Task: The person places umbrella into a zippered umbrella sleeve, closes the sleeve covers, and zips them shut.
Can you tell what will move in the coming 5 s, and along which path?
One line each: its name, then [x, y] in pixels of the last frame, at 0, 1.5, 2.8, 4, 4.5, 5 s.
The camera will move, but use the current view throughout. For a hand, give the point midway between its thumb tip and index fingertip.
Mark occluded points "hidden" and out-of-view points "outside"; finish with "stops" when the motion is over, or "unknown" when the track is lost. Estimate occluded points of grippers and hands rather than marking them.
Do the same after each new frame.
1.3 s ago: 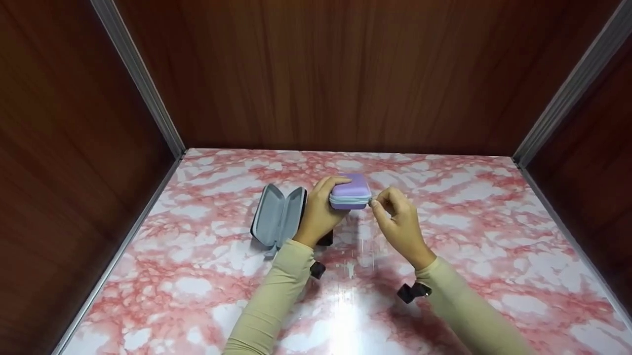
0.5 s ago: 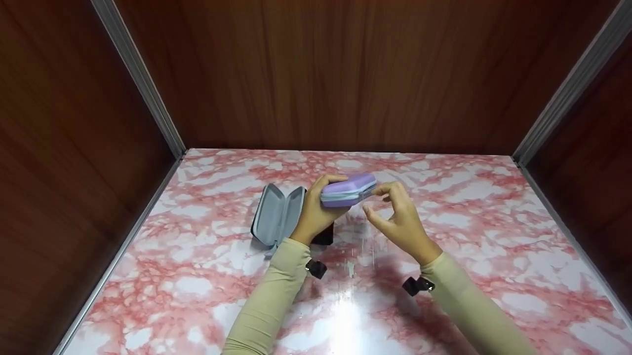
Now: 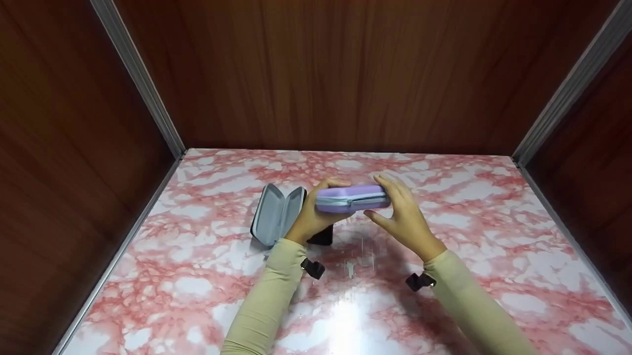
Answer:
left hand: [355, 195] [348, 191] [346, 189] [343, 186] stops
right hand: [375, 193] [381, 194] [362, 197] [338, 198] [343, 195] [348, 194]

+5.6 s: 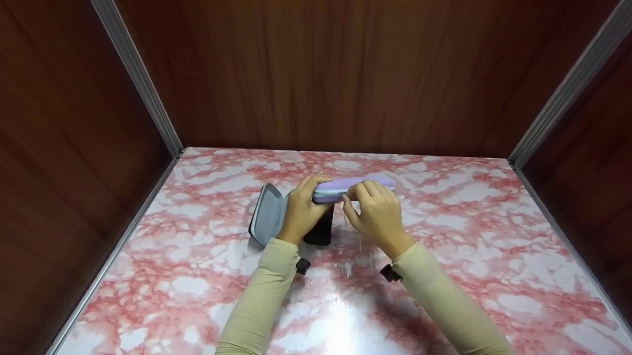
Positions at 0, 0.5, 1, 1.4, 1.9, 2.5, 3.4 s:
right hand: [354, 194] [363, 193] [370, 192] [377, 192] [387, 192] [394, 192] [396, 189]

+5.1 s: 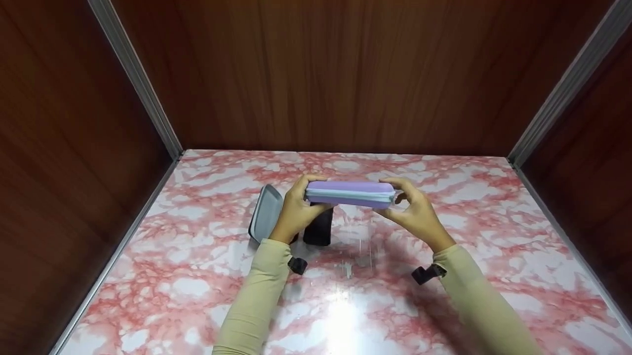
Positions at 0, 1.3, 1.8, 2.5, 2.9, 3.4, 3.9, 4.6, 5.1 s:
left hand: [336, 188] [352, 192] [358, 196] [353, 192] [352, 189] [347, 187] stops
right hand: [383, 193] [369, 198] [365, 201] [362, 198] [351, 204] [350, 201] [352, 201] [359, 199] [363, 198]

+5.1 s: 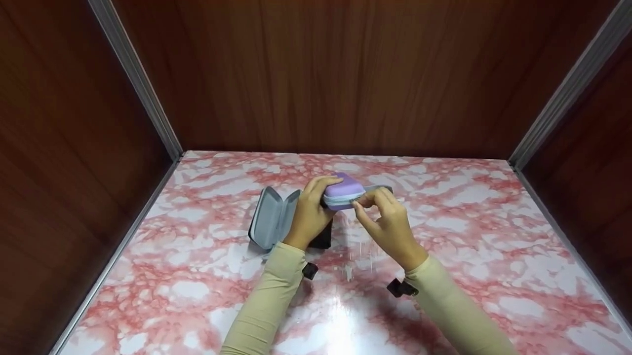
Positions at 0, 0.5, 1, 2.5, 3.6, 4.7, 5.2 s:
purple zippered umbrella case: [343, 191] [342, 191] [343, 191] [339, 190] [355, 202] [363, 203] [366, 212]
right hand: [364, 201] [367, 200] [374, 200] [393, 185] [375, 186] [385, 189] [383, 200]

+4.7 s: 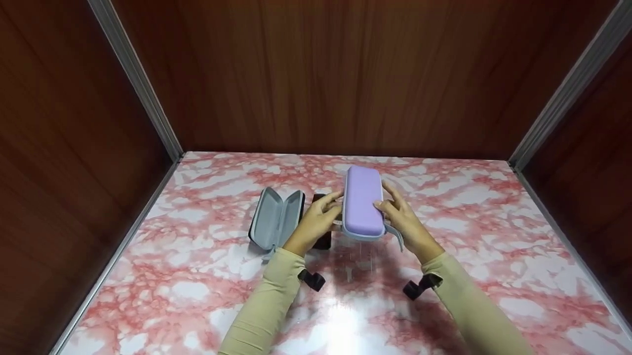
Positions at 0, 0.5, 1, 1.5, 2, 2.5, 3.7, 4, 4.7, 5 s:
purple zippered umbrella case: [363, 203] [366, 213] [369, 220] [372, 225] stops
left hand: [350, 194] [359, 204] [364, 212] [367, 218] [368, 220] [368, 220] [355, 208] [340, 202] [289, 199] [269, 201]
right hand: [385, 190] [383, 201] [383, 214] [385, 222] [387, 224] [386, 224] [373, 215] [358, 215] [324, 223] [313, 225]

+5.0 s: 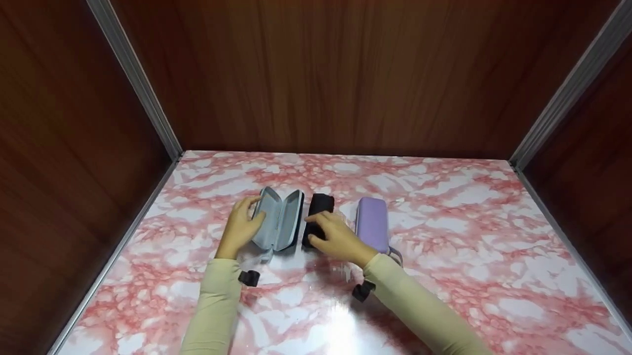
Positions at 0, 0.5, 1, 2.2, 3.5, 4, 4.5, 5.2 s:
black folded umbrella: [318, 221] [318, 221] [318, 221] [318, 221] [311, 214] [299, 215] [296, 221] [294, 222]
left hand: [268, 201] [259, 209] [267, 212] [275, 209] [275, 209] [276, 209] [279, 208] [282, 208]
right hand: [312, 225] [303, 230] [307, 231] [327, 204] [318, 198] [305, 200] stops

